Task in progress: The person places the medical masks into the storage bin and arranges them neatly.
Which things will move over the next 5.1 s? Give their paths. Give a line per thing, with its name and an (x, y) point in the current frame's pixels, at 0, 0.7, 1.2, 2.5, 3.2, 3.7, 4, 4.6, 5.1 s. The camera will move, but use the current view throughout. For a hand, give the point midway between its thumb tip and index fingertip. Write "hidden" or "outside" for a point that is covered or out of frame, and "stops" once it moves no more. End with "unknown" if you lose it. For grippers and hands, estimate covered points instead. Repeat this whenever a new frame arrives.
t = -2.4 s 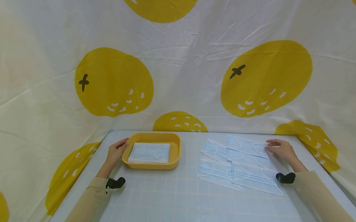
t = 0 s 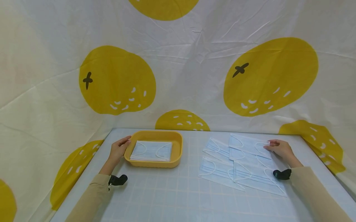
light blue medical mask: (250, 146) (251, 147) (253, 146) (248, 141) (234, 141) (225, 144) (220, 145) (208, 145) (198, 146)
right hand: (269, 145) (272, 145) (276, 144) (273, 139) (259, 138) (249, 140) (243, 140) (231, 141) (220, 142)

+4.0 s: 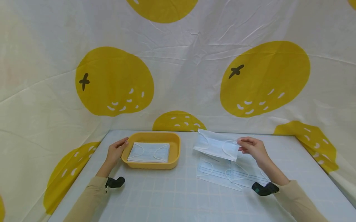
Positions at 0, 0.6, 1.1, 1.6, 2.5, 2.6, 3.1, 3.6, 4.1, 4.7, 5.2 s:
light blue medical mask: (217, 145) (206, 145) (196, 147) (184, 148) (162, 153) (161, 152) (160, 147) (155, 144) (151, 146) (148, 147) (146, 149)
right hand: (239, 141) (228, 141) (217, 142) (205, 143) (182, 145) (181, 144) (180, 138) (174, 137) (169, 138) (165, 139) (162, 140)

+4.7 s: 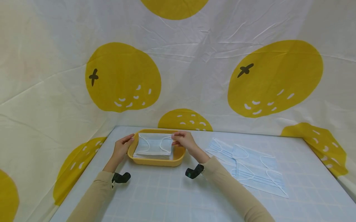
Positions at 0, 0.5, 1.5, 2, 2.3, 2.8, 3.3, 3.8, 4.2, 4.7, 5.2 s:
right hand: (171, 137) (168, 138) (167, 142) (170, 141) (170, 139) (173, 140) (180, 142) (192, 142) (202, 146) (214, 150) (228, 153)

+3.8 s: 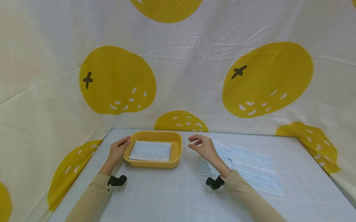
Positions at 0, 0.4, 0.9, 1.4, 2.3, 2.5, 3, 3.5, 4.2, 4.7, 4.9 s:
right hand: (188, 143) (198, 147) (210, 151) (224, 153) (245, 156) (249, 158) (262, 160) (270, 164) (277, 171) stops

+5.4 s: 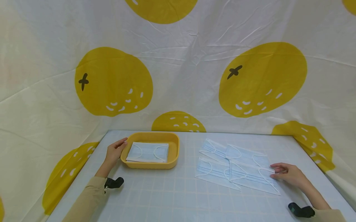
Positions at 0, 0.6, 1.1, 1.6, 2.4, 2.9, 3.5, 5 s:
light blue medical mask: (253, 176) (252, 177) (252, 176) (253, 175) (252, 174) (251, 171) (249, 168) (228, 157)
right hand: (272, 172) (273, 174) (273, 171) (275, 170) (274, 167) (274, 164) (273, 161) (251, 150)

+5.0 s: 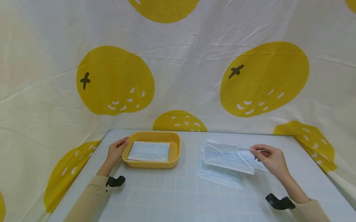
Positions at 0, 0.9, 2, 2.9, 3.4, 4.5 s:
light blue medical mask: (229, 157) (209, 154) (189, 149) (177, 148) (171, 147) (153, 147)
right hand: (252, 150) (231, 145) (210, 141) (197, 139) (189, 138) (171, 139)

